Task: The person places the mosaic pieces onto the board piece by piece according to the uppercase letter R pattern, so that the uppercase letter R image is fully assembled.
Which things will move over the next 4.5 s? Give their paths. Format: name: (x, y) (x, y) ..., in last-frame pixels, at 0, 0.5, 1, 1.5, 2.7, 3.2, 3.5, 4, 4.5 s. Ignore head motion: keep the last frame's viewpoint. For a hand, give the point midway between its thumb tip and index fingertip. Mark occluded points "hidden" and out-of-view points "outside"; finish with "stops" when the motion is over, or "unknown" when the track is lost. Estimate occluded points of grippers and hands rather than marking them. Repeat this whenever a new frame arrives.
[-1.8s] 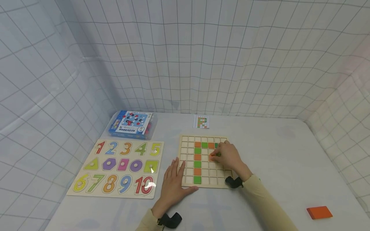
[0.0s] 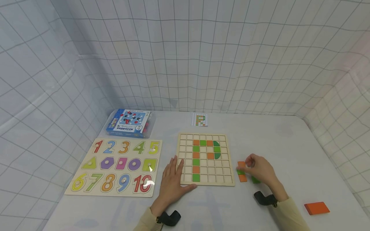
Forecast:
green square mosaic tile: (241, 172) (240, 170) (242, 169) (244, 168) (206, 154) stops
right hand: (236, 167) (236, 170) (237, 171) (239, 170) (201, 153) (197, 154) (198, 155) (198, 156) (206, 147)

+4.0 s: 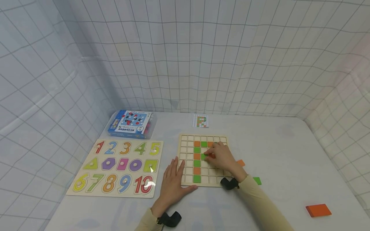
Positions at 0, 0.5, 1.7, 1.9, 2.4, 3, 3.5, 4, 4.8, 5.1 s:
orange square mosaic tile: (241, 163) (241, 163) (241, 163) (240, 164) (240, 163) (241, 161) (217, 159) (205, 162) stops
right hand: (199, 157) (207, 149) (235, 159) (234, 161) (234, 163) (232, 163) (210, 160) (198, 163) stops

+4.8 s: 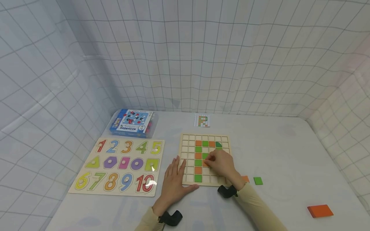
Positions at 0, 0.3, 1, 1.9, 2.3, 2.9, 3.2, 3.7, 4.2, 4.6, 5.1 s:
green square mosaic tile: (258, 180) (258, 180) (258, 180) (258, 180) (258, 180) (258, 180) (259, 180) (259, 182) (255, 172) (231, 166) (215, 167)
right hand: (199, 163) (199, 163) (215, 159) (246, 167) (248, 170) (248, 176) (250, 178) (251, 182) (245, 173) (224, 168) (208, 169)

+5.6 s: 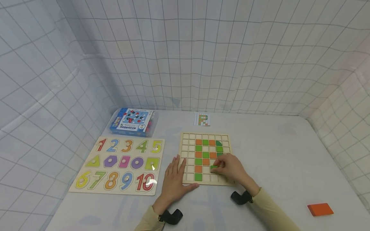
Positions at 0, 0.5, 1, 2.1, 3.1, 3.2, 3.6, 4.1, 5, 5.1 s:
orange square mosaic tile: (245, 179) (245, 179) (245, 179) (245, 179) (245, 178) (246, 178) (245, 179) (248, 179) (226, 177) (225, 177)
right hand: (207, 169) (207, 170) (207, 170) (231, 164) (237, 177) (238, 177) (239, 179) (241, 181) (219, 177) (218, 177)

